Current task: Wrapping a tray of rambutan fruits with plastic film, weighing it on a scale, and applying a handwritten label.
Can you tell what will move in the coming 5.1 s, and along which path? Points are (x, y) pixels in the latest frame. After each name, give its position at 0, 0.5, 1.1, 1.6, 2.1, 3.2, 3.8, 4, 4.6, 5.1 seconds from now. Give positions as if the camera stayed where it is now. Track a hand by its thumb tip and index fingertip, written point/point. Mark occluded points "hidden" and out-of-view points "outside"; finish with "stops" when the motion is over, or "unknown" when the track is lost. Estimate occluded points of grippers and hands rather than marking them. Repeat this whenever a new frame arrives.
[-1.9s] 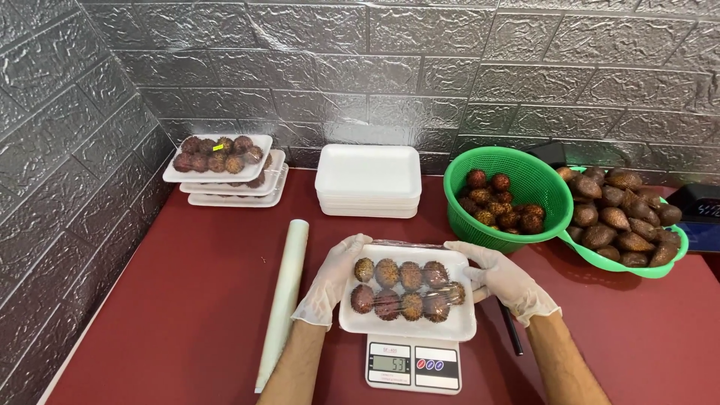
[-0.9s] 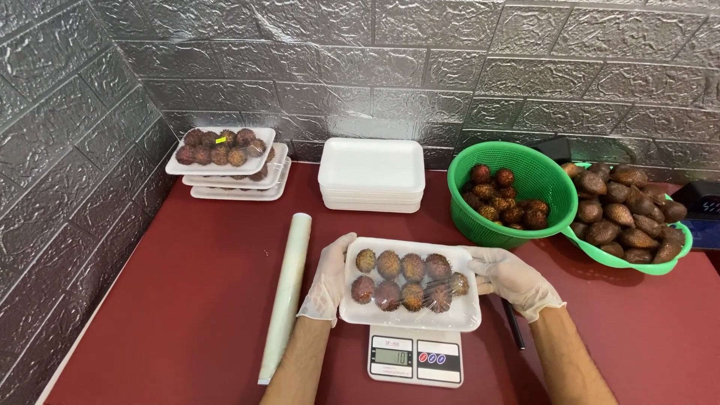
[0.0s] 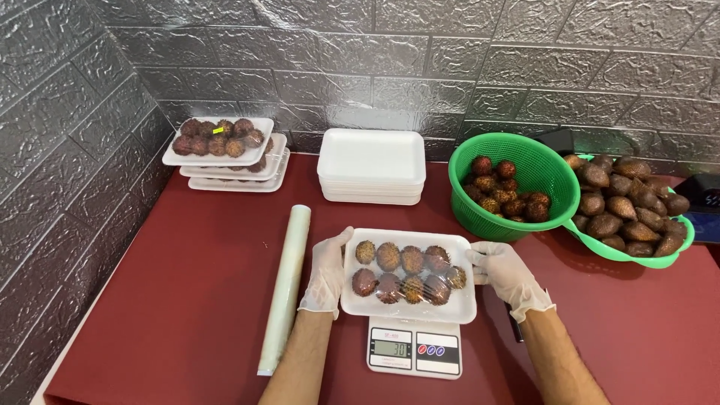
left hand: (356, 229)/(358, 239) (348, 228)/(343, 235) (351, 238)/(349, 245) (348, 241)/(348, 247) (348, 241)/(346, 238) (343, 253)/(346, 238) (456, 282)/(470, 242) (466, 315)/(482, 267) (463, 297)/(472, 258) (463, 296)/(471, 258)
right hand: (463, 253)/(459, 251) (464, 250)/(466, 237) (465, 250)/(460, 249) (463, 248)/(459, 248) (461, 245)/(459, 243) (464, 262)/(459, 245) (463, 302)/(472, 260) (464, 293)/(471, 262) (464, 289)/(466, 271) (476, 291)/(473, 287)

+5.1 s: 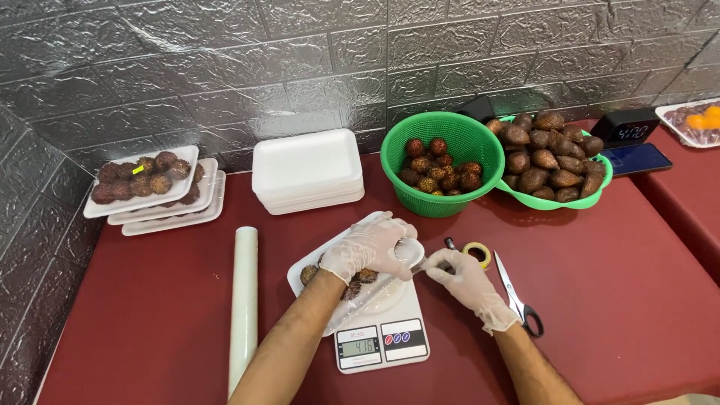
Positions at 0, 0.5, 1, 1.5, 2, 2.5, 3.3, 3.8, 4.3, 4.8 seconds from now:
left hand: (411, 280)/(416, 240) (411, 279)/(416, 243) (414, 284)/(413, 248) (418, 294)/(411, 252) (418, 297)/(408, 254) (419, 294)/(420, 231) (415, 287)/(408, 210) (416, 290)/(410, 212) (283, 267)/(267, 250) (284, 280)/(282, 272)
right hand: (427, 271)/(423, 267) (408, 271)/(410, 259) (412, 270)/(413, 271) (422, 266)/(413, 269) (416, 265)/(401, 262) (410, 247)/(408, 251) (408, 244)/(405, 238) (410, 235)/(409, 224) (412, 240)/(409, 235) (411, 252)/(411, 240)

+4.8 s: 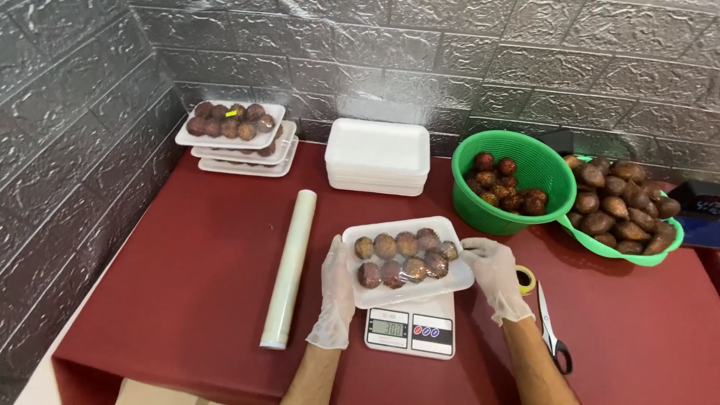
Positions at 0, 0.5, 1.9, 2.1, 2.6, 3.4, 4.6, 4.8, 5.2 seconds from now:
left hand: (341, 244)/(336, 238) (349, 229)/(354, 224) (351, 228)/(358, 234) (356, 229)/(358, 232) (354, 227)/(357, 232) (354, 226)/(360, 226) (399, 300)/(387, 248) stops
right hand: (463, 254)/(464, 244) (476, 248)/(475, 245) (479, 253)/(477, 248) (470, 258)/(471, 250) (482, 257)/(477, 251) (507, 249)/(499, 242) (486, 257)/(487, 242) (473, 265)/(468, 251) (481, 264)/(475, 249)

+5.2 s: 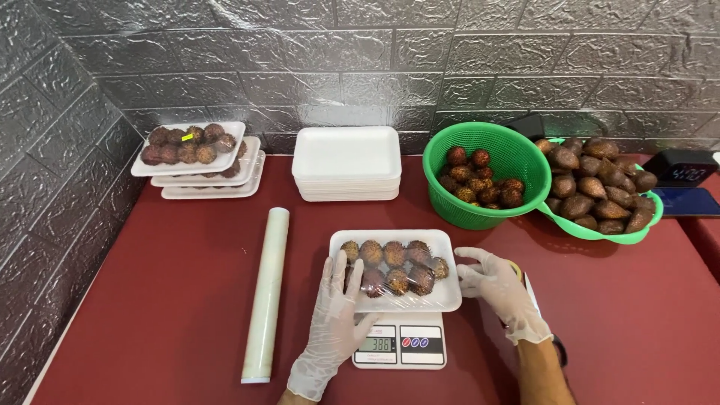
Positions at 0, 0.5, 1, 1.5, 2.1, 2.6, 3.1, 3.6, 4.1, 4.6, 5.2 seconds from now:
roll of neon yellow labels: (512, 271) (512, 271) (512, 271) (512, 271) (507, 272) (510, 264) (471, 252) (417, 248) (426, 257) stops
left hand: (378, 310)/(360, 262) (378, 310)/(361, 261) (382, 315)/(349, 251) (419, 226)/(415, 206) (491, 243)/(479, 250) (486, 271)/(492, 275) (469, 269)/(469, 229) (418, 260)/(415, 222) (427, 270)/(429, 241) (427, 273)/(430, 244) (424, 267)/(426, 243)
right hand: (461, 268)/(454, 252) (455, 285)/(449, 259) (481, 259)/(472, 253) (507, 226)/(505, 218) (498, 279)/(500, 269) (507, 276)/(508, 273) (473, 265)/(464, 245) (427, 263)/(413, 249) (430, 277)/(422, 268) (433, 276)/(424, 269) (429, 280)/(430, 256)

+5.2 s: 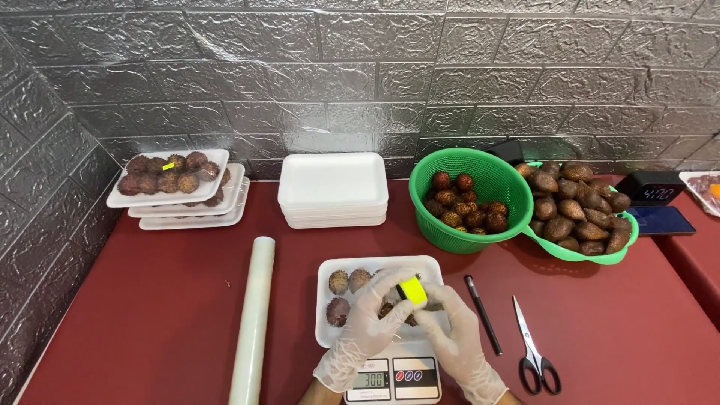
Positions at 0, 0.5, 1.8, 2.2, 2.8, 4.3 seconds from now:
roll of neon yellow labels: (412, 292) (414, 295) (409, 290) (409, 292) (404, 287) (422, 340)
black pen: (483, 314) (483, 314) (483, 314) (483, 314) (482, 310) (449, 323)
left hand: (413, 299)/(414, 274) (419, 306)/(413, 272) (415, 303)/(412, 270) (419, 307)/(414, 272) (417, 300)/(410, 266) (422, 358)/(434, 329)
right hand: (419, 311)/(418, 285) (420, 316)/(431, 293) (418, 316)/(415, 319) (416, 316)/(416, 317) (471, 297)/(481, 289) (433, 320)/(423, 305)

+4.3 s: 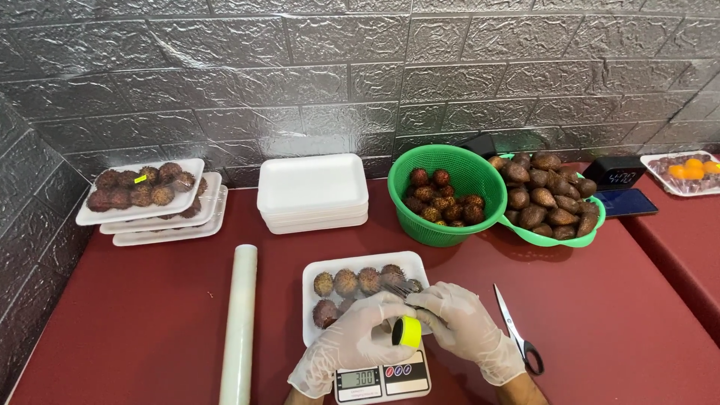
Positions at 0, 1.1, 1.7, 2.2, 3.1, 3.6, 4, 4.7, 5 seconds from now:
roll of neon yellow labels: (407, 332) (401, 336) (393, 311) (389, 286) (403, 294) stops
black pen: (433, 314) (431, 321) (470, 289) (486, 305) (474, 332) (469, 333) stops
left hand: (409, 350)/(419, 320) (404, 356)/(413, 333) (399, 328)/(403, 293) (399, 298)/(391, 261) (417, 307)/(407, 271) stops
right hand: (418, 312)/(408, 299) (419, 320)/(400, 306) (448, 286)/(445, 278) (454, 296)/(451, 291) (424, 316)/(423, 316) (422, 311)/(420, 315) stops

